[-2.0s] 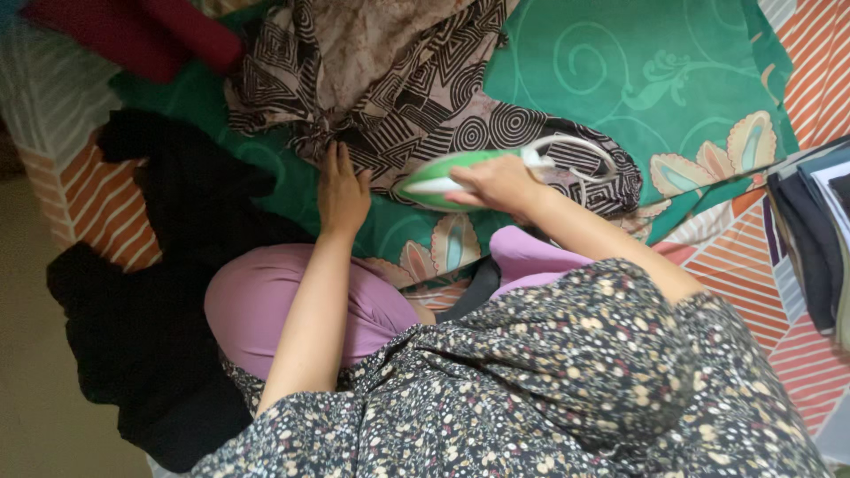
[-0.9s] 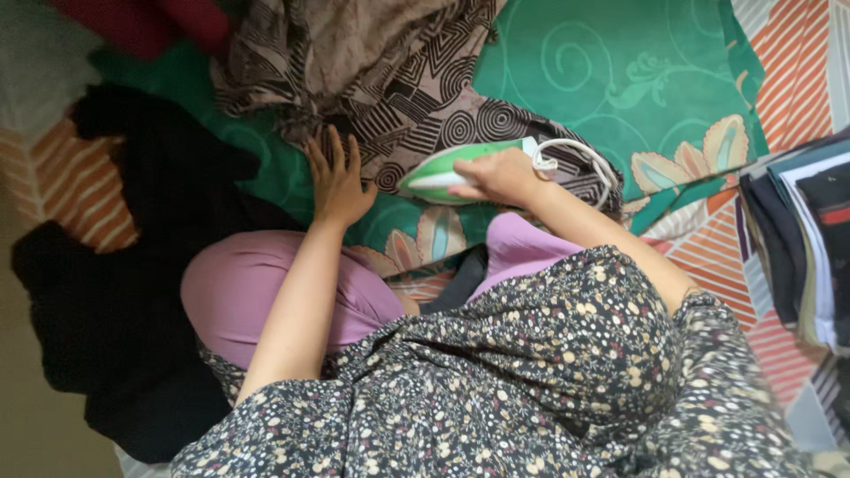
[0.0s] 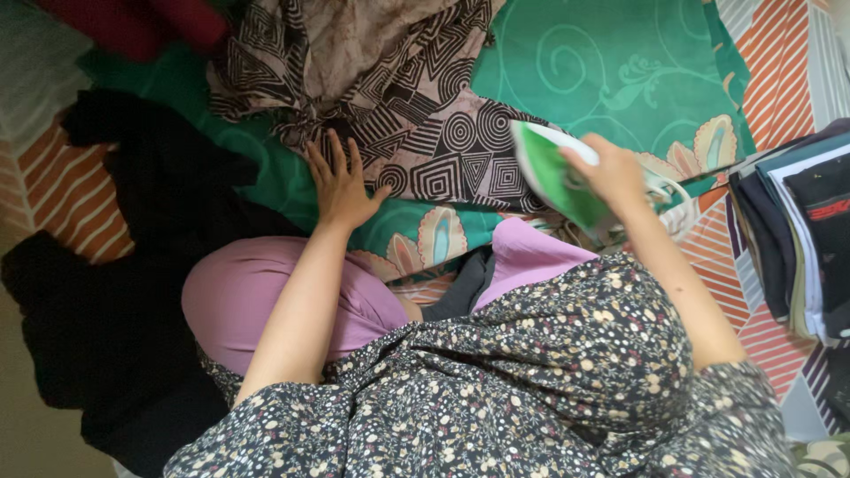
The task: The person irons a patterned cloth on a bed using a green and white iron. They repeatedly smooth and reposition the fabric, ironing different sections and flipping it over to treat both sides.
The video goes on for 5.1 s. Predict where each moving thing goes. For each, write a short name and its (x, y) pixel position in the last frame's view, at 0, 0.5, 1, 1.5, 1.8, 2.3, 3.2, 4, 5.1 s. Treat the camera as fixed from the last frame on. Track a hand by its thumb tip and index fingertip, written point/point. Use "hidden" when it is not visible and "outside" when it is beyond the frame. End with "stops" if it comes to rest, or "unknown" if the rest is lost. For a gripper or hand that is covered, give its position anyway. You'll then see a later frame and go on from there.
green and white iron: (568, 178) (507, 124) (486, 140) (430, 188) (437, 195) (563, 179) (619, 233) (590, 178) (514, 197)
left hand: (388, 188)/(349, 138) (390, 192)/(353, 136) (391, 195)/(354, 138) (344, 150)/(334, 139) (361, 156)/(331, 137) (382, 196)/(333, 135) stops
right hand: (563, 153)/(581, 150) (489, 106)/(516, 98) (476, 129)/(503, 118) (411, 197)/(435, 181) (428, 218)/(443, 197) (561, 158)/(580, 156) (617, 217)/(641, 213) (580, 166)/(609, 162) (488, 215)/(514, 203)

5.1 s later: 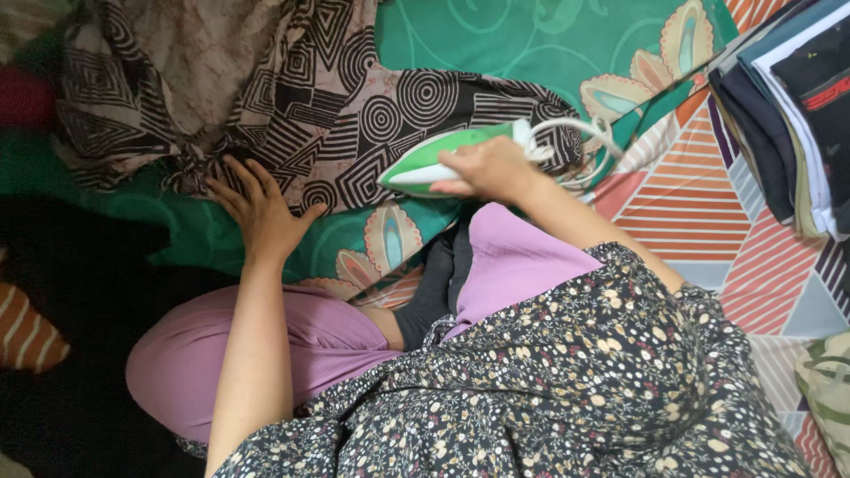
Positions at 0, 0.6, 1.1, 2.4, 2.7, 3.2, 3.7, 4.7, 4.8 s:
green and white iron: (454, 161) (519, 140) (466, 155) (580, 155) (574, 141) (539, 121) (452, 95) (398, 162) (425, 135)
left hand: (323, 206)/(250, 161) (325, 207)/(251, 161) (327, 209)/(251, 164) (325, 208)/(252, 163) (327, 209)/(255, 163) (330, 208)/(259, 163) (328, 205)/(256, 160) (306, 200)/(243, 164) (309, 201)/(242, 165)
right hand: (435, 190)/(457, 167) (505, 143)/(526, 119) (457, 167)/(474, 142) (577, 129)/(604, 128) (562, 127)/(584, 106) (519, 104)/(550, 98) (421, 100)/(449, 82) (388, 173)/(409, 148) (416, 137)/(437, 110)

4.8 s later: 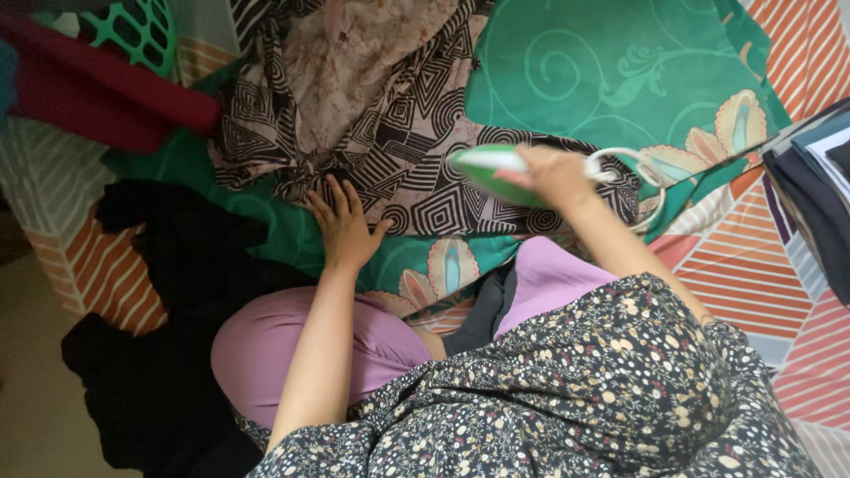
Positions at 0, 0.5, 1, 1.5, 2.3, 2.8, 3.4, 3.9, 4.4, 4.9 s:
green and white iron: (513, 174) (485, 199) (466, 165) (513, 192) (711, 150) (723, 152) (716, 137) stops
black and beige geometric patterned garment: (389, 126) (389, 126) (389, 126) (389, 126) (389, 126) (389, 126) (376, 122) (355, 99) (466, 65) (457, 76)
left hand: (389, 222)/(344, 182) (386, 219)/(346, 182) (353, 196)/(345, 173) (413, 223)/(394, 179) (406, 221)/(387, 178) (402, 220)/(384, 178) (284, 204)/(260, 161) (269, 167)/(260, 154) (440, 175)/(423, 133) (368, 185)/(380, 168)
right hand: (498, 178)/(520, 158) (468, 210)/(489, 188) (448, 170)/(474, 147) (495, 198)/(512, 182) (726, 143)/(732, 152) (683, 177)/(704, 174) (508, 223)/(510, 207) (563, 143)/(557, 134) outside (553, 140)/(552, 129)

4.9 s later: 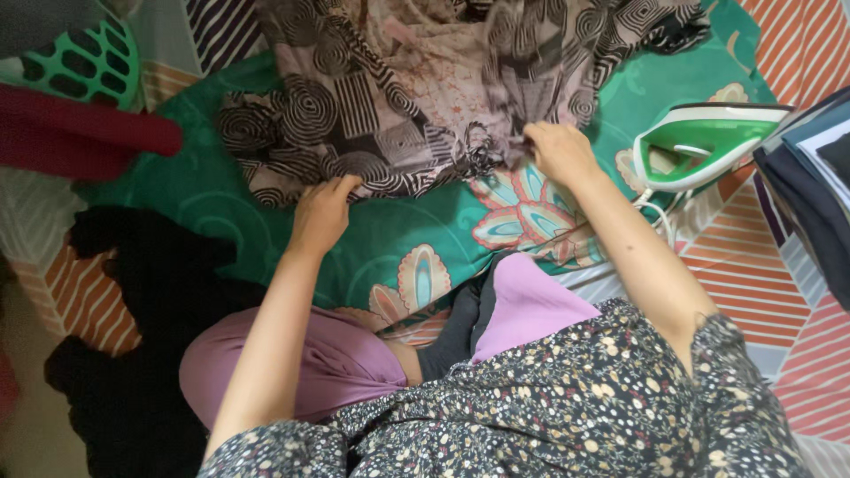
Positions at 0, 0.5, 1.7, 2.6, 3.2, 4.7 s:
black and beige geometric patterned garment: (432, 86) (425, 138) (353, 127) (344, 200) (336, 164) (350, 191)
left hand: (342, 202)/(353, 185) (374, 264)/(369, 247) (453, 249)/(468, 250) (240, 341)/(233, 308) (368, 259)/(374, 251) (143, 365)/(156, 337)
right hand: (532, 149)/(530, 137) (521, 221)/(520, 216) (451, 172)/(438, 163) (498, 55)/(456, 47) (461, 154)/(460, 145) outside

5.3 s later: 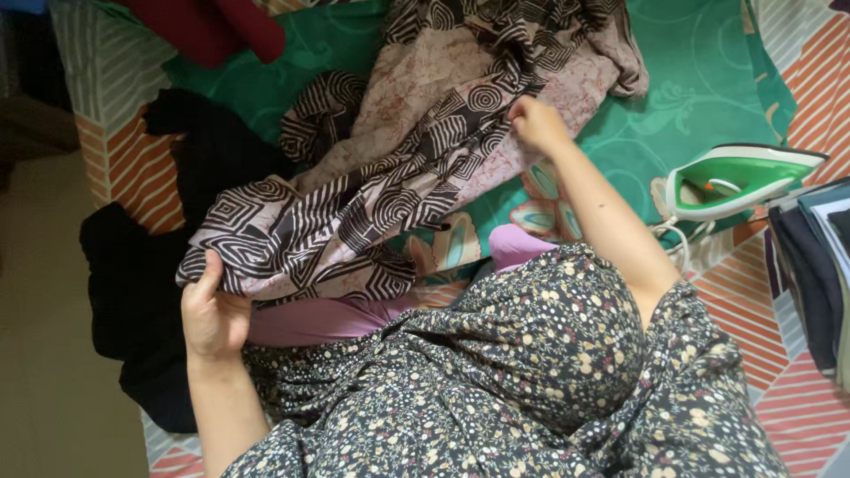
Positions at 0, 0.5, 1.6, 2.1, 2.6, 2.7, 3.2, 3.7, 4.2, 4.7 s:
black and beige geometric patterned garment: (418, 153) (415, 162) (461, 158) (485, 106) (506, 60) (515, 67) (505, 112) (515, 98) (506, 100) (536, 111)
left hand: (208, 252)/(229, 235) (210, 255)/(237, 239) (239, 121)/(260, 109) unknown
right hand: (518, 118)/(513, 112) (526, 106)/(516, 98) (840, 25)/(834, 19) unknown

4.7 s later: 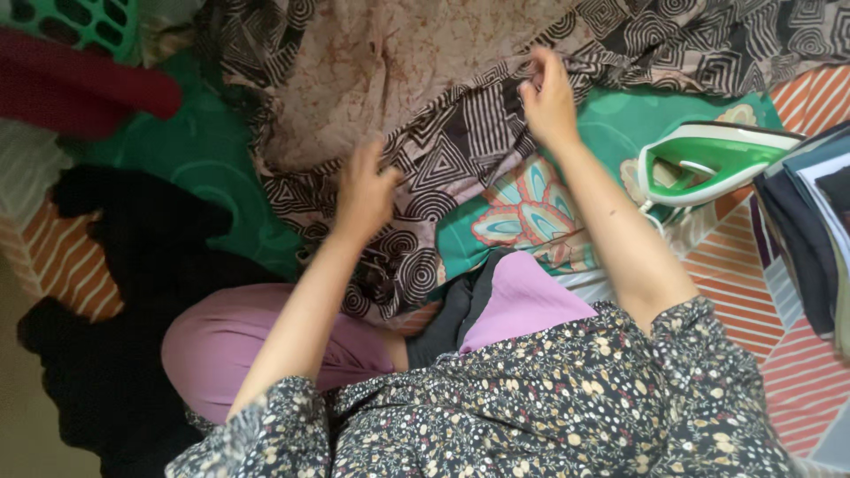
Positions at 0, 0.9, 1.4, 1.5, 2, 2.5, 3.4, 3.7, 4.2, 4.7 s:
green and white iron: (711, 162) (695, 142) (479, 103) (378, 148) (300, 132) (116, 142) (455, 86) (280, 117) (141, 105) (471, 81)
black and beige geometric patterned garment: (445, 113) (385, 112) (307, 135) (263, 106) stops
left hand: (392, 187)/(397, 178) (297, 174)/(299, 146) (258, 148)/(245, 153) (255, 143)/(242, 143) (247, 135)/(237, 150) (234, 135)/(227, 139) (237, 135)/(230, 143) (224, 132)/(221, 138) (222, 150)/(233, 123) (221, 159)/(231, 118)
right hand: (525, 89)/(534, 56) (660, 162)/(696, 188) (532, 94)/(558, 73) (459, 132)/(479, 104) (412, 119)/(432, 96) (341, 141)/(348, 112) (507, 49)/(532, 30) (404, 107)/(423, 81) (332, 100)/(352, 75) (519, 53)/(550, 41)

